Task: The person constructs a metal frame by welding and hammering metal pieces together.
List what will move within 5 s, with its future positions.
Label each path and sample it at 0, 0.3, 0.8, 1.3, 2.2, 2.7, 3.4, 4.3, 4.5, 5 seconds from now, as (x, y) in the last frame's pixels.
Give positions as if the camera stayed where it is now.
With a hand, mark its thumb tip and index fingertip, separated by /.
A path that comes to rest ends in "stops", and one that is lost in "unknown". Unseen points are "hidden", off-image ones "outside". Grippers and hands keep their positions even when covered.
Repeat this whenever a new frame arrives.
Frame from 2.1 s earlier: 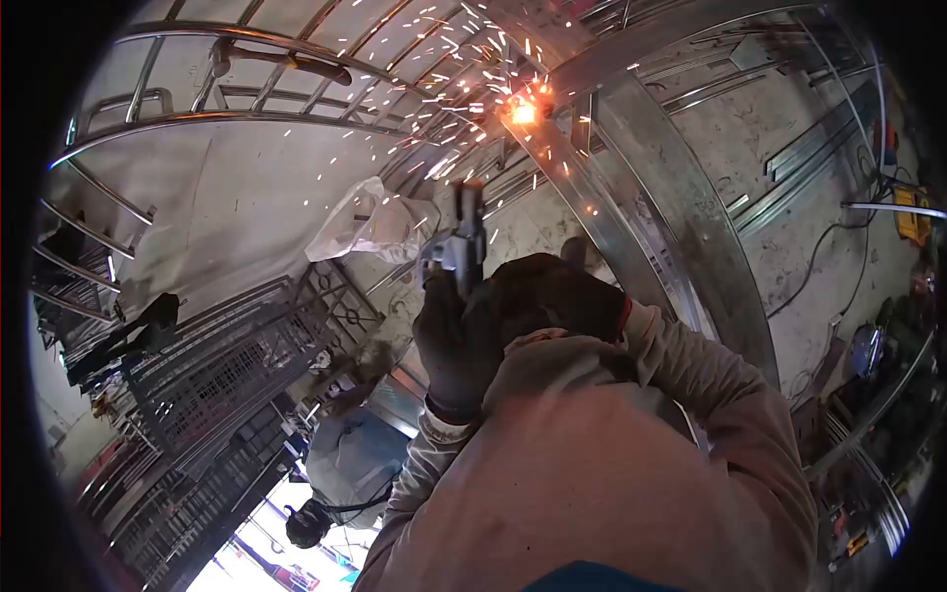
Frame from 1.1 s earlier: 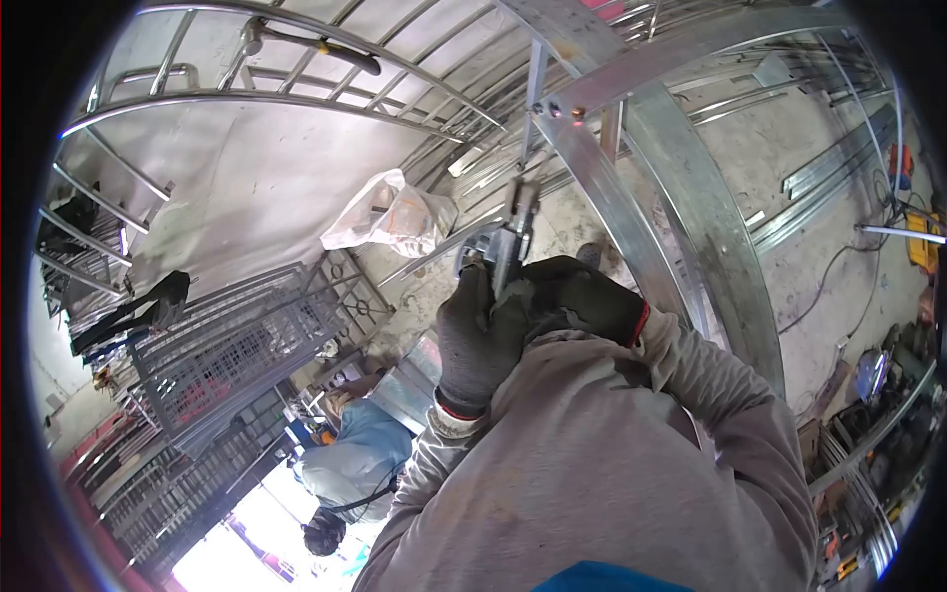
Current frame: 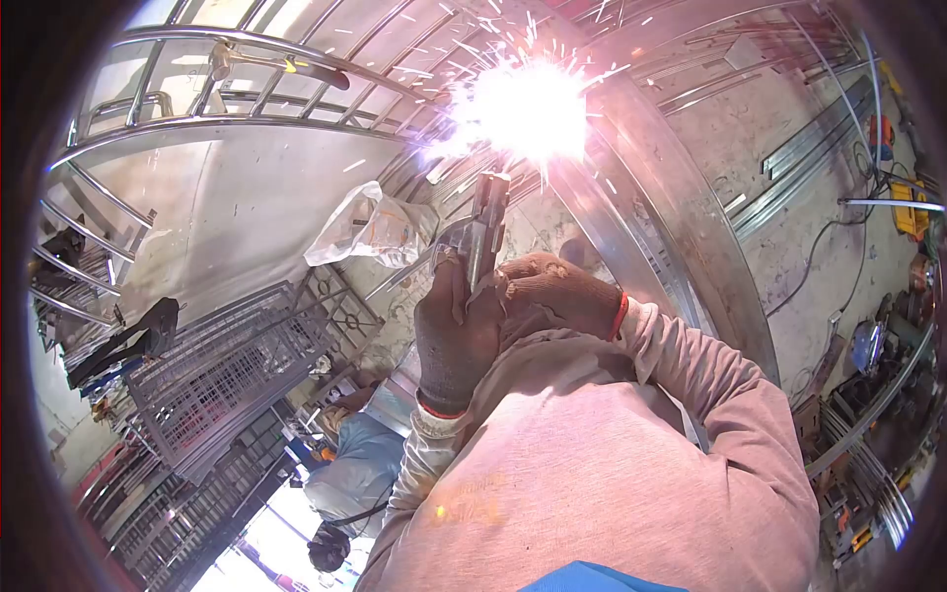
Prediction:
welding electrode holder: (484, 234) (404, 258) (422, 296) (422, 288) (422, 287) (414, 292) (676, 266) (712, 269) (716, 272) (725, 272)
left hand: (493, 277)/(482, 287) (436, 292)/(451, 280) (430, 293)/(447, 301) (436, 285)/(450, 285) (441, 282)/(449, 282) (433, 292)/(444, 284) (385, 170)/(404, 172) (386, 84)/(387, 94) (385, 86)/(385, 92) (462, 194)/(456, 194)
right hand: (503, 296)/(487, 302) (509, 286)/(493, 297) (511, 327)/(518, 322) (511, 326)/(516, 322) (513, 325)/(519, 322) (511, 329)/(519, 322) (577, 279)/(576, 265) (646, 261)/(651, 264) (646, 264)/(652, 267) (659, 276)/(663, 276)

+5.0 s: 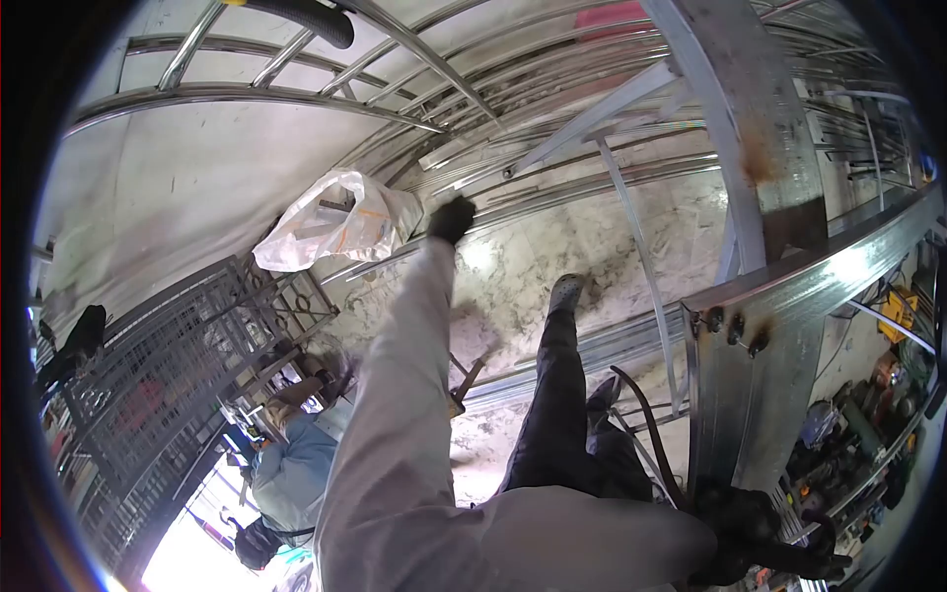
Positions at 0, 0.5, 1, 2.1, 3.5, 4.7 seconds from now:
claw hammer: (289, 10) (289, 10) (289, 10) (289, 10) (289, 10) (113, 86)
left hand: (470, 213)/(460, 208) (512, 376)/(505, 379) (516, 316)/(514, 319) (508, 364)/(503, 365) (496, 341)/(499, 350) unknown
right hand: (732, 521)/(732, 510) (741, 508)/(730, 511) (751, 523)/(744, 488) (730, 523)/(752, 488) (721, 518)/(745, 495) (724, 529)/(743, 501)

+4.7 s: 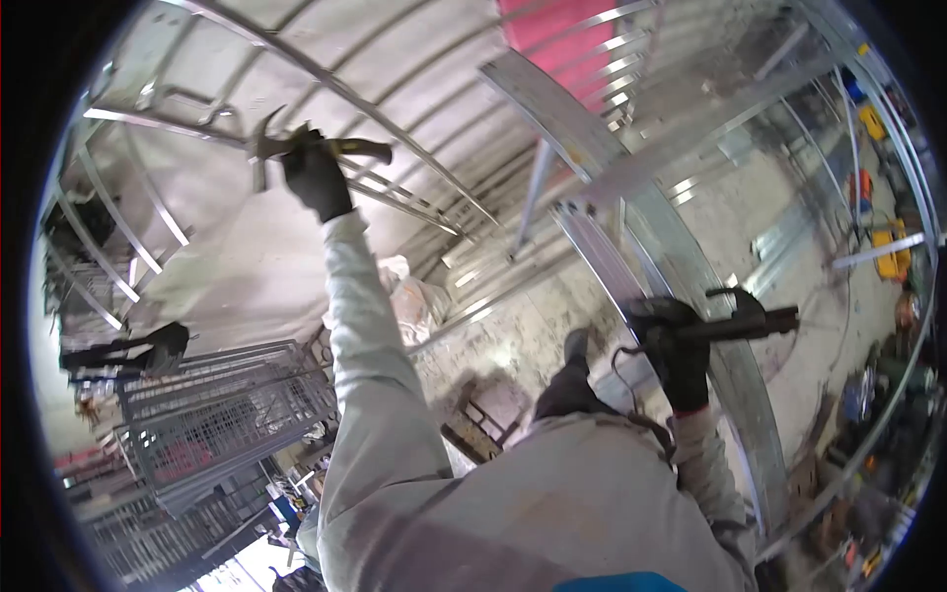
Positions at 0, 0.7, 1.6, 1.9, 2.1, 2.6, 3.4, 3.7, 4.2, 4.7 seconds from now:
claw hammer: (311, 147) (538, 248) (534, 246) (543, 246) (544, 244) (552, 237) (546, 236) (517, 249) stops
left hand: (314, 134)/(315, 130) (542, 244)/(548, 235) (541, 236)/(551, 236) (551, 237)/(560, 235) (550, 240)/(557, 232) (564, 236)/(565, 235) (553, 233)/(557, 232) (522, 232)/(535, 234) (532, 235)/(546, 238) (528, 234)/(537, 236)

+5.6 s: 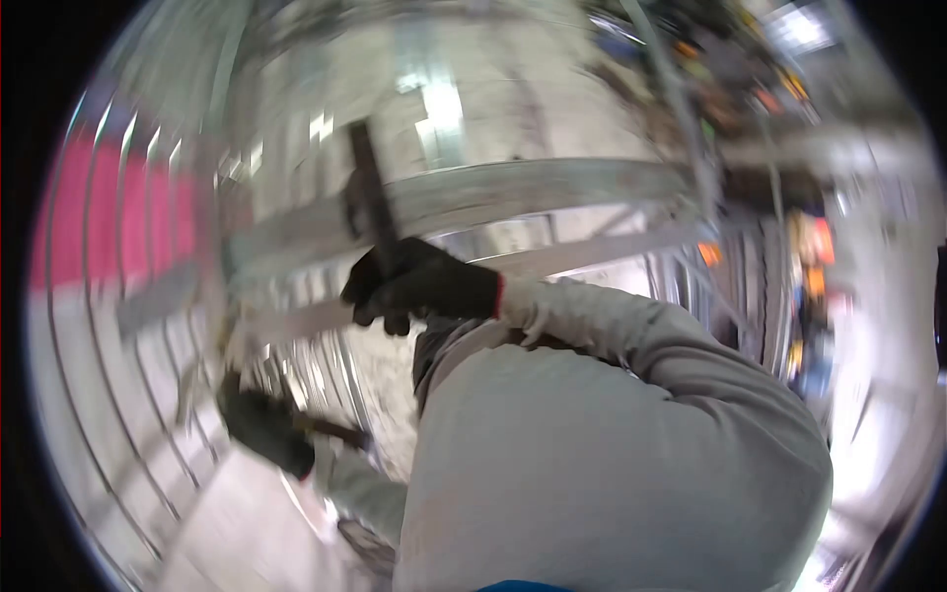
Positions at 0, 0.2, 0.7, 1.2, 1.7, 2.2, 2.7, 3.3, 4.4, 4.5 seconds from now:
welding electrode holder: (373, 200) (513, 170) (750, 263) (732, 276) (711, 280) stops
claw hammer: (266, 411) (279, 389) (567, 204) (727, 217) (710, 216) (712, 213) (711, 215) (719, 226) stops
left hand: (254, 390)/(241, 372) (254, 359)/(260, 341) (586, 193)/(578, 192) (721, 225)/(719, 218) (704, 221)/(704, 213) (708, 217)/(704, 212) (708, 220)/(705, 214) (716, 228)/(717, 219) stops
right hand: (381, 306)/(360, 300) (519, 269)/(487, 260) (719, 270)/(715, 250) (715, 278)/(713, 260) (696, 269)/(704, 254) stops

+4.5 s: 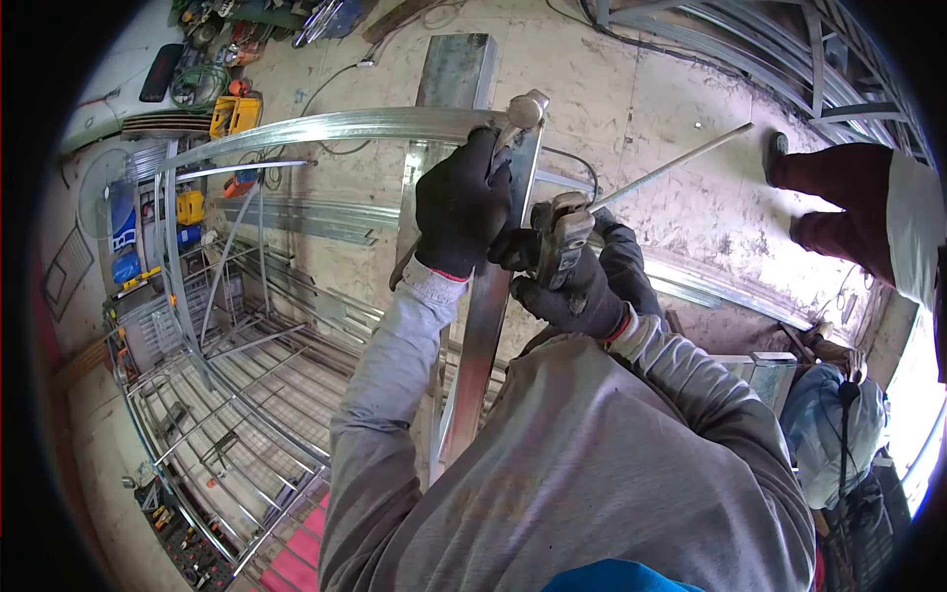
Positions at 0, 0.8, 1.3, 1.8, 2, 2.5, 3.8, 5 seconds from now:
welding electrode holder: (565, 241) (561, 240) (561, 235) (568, 223) (569, 211) outside hidden hidden
claw hammer: (506, 141) (525, 127) (463, 167) (423, 203) (396, 264) (388, 276) (437, 311) hidden
left hand: (503, 158)/(494, 138) (522, 154)/(512, 132) (474, 187)/(463, 169) (430, 217)/(420, 200) (406, 275)/(400, 261) (400, 288)/(388, 277) (435, 310)/(417, 301) unknown
right hand: (522, 289)/(508, 260) (524, 289)/(508, 257) (523, 290)/(509, 259) (523, 289)/(510, 259) (526, 286)/(509, 259) (610, 41)/(573, 3) unknown

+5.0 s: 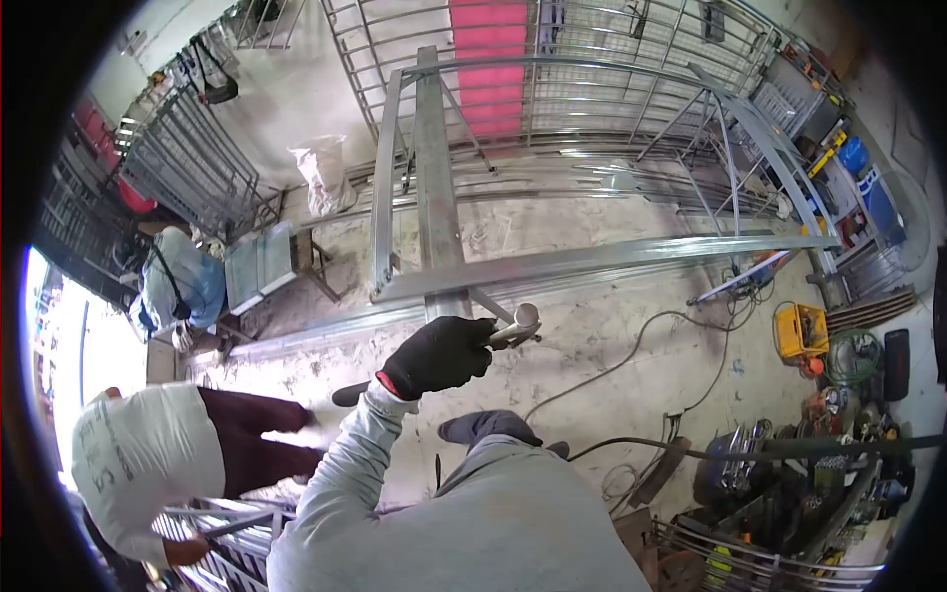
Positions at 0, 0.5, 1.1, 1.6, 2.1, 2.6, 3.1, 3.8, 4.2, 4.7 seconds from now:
welding electrode holder: hidden hidden hidden hidden hidden hidden (893, 243) (837, 200) (824, 201) (825, 202)
claw hammer: hidden hidden (699, 277) (763, 241) (814, 241) (823, 237) (850, 254) (839, 240) stops

